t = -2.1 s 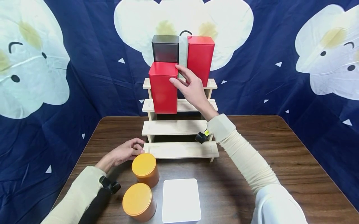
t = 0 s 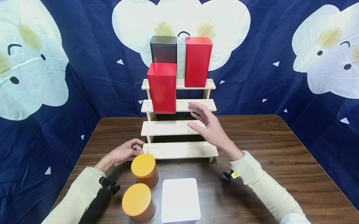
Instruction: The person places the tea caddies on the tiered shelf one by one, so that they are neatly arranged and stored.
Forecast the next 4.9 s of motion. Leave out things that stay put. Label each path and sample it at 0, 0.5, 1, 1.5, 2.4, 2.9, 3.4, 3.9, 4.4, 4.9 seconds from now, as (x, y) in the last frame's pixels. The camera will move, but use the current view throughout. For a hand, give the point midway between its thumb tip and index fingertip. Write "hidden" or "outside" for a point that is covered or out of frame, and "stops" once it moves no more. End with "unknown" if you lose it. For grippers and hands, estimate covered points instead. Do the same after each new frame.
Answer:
white square tea caddy: (181, 202) (181, 202) (181, 202) (181, 202) (181, 202) (181, 202) (183, 200) (184, 194) (188, 181) (192, 170)
right hand: (185, 113) (187, 134) (187, 154) (183, 178) (185, 201) (185, 202) (186, 196) (188, 188) (192, 176) (197, 163)

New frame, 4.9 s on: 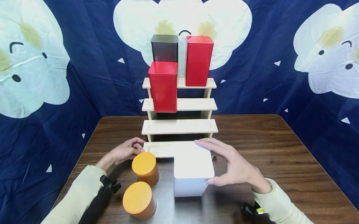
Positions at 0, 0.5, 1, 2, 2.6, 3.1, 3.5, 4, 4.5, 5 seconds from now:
white square tea caddy: (193, 169) (197, 156) (201, 140) (201, 113) (200, 102) (199, 96) (201, 90) (200, 88) stops
right hand: (197, 162) (202, 147) (207, 132) (207, 103) (206, 88) (205, 81) (208, 76) (207, 75) stops

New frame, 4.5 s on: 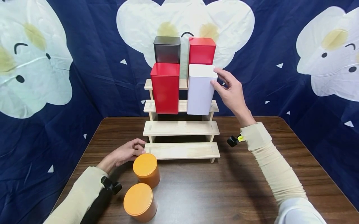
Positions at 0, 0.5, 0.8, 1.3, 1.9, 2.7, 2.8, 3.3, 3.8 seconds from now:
right hand: (209, 76) (208, 75) (208, 75) (212, 75) (208, 92) (171, 128) (167, 132) (150, 155) (144, 165)

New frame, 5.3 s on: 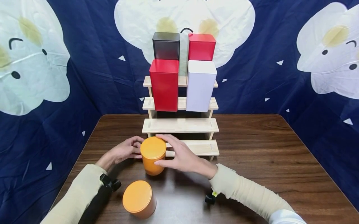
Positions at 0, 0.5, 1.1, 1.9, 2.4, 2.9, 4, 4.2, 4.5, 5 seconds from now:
orange round tea caddy: (154, 156) (160, 141) (162, 138) stops
orange round tea caddy: (140, 199) (140, 199) (140, 199) (140, 199) (140, 199) (140, 199) (140, 199) (140, 199) (144, 194) (164, 174)
right hand: (150, 150) (157, 136) (159, 132) (161, 128) (155, 137) (144, 162) (135, 196) (134, 197) (138, 192) (160, 170)

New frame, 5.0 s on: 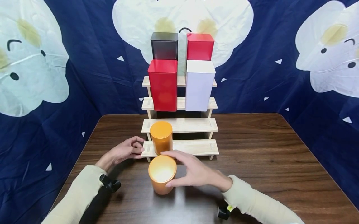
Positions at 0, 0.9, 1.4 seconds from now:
orange round tea caddy: (163, 174) (190, 139) (192, 136)
right hand: (159, 170) (187, 132) (189, 130)

